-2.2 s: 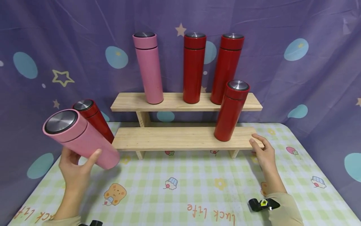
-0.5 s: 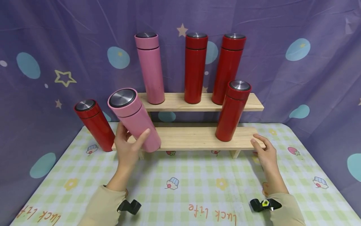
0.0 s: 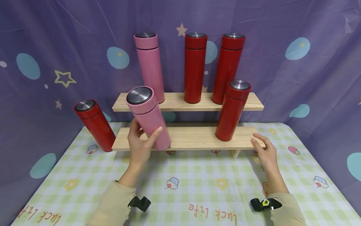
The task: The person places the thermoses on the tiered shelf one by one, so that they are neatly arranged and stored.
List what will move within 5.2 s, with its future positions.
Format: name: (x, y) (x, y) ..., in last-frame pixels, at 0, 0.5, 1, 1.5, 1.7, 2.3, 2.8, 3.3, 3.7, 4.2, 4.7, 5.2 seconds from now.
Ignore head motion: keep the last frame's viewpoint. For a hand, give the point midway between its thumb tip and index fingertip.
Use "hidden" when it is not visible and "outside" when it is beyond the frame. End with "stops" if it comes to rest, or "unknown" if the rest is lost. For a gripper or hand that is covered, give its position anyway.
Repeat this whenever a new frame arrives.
pink thermos with steel lid: (151, 121) (162, 120) (173, 119) (184, 116) (188, 115) (196, 114) (199, 113) (199, 112) (198, 113) stops
left hand: (149, 122) (160, 122) (171, 119) (182, 116) (186, 115) (192, 113) (195, 112) (195, 111) (194, 110) (192, 111) (192, 110) (188, 114)

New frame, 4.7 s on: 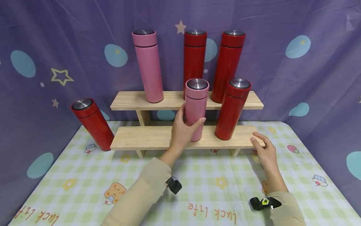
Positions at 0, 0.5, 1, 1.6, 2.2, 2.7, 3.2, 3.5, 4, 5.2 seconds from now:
left hand: (191, 109) (187, 113) (174, 121) (152, 134) (122, 142) (104, 142) (90, 140) (86, 136) (86, 129) (91, 123)

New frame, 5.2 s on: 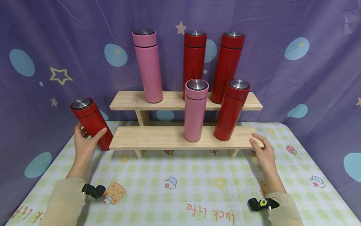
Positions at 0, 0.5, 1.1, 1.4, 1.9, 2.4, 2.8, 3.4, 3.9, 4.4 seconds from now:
red thermos with steel lid: (93, 124) (94, 125) (87, 123) (84, 122) (83, 118) (87, 115) (95, 115) (109, 113) (122, 113) (134, 111)
left hand: (90, 123) (89, 124) (83, 123) (83, 123) (83, 120) (89, 117) (96, 116) (109, 115) (121, 113) (132, 112)

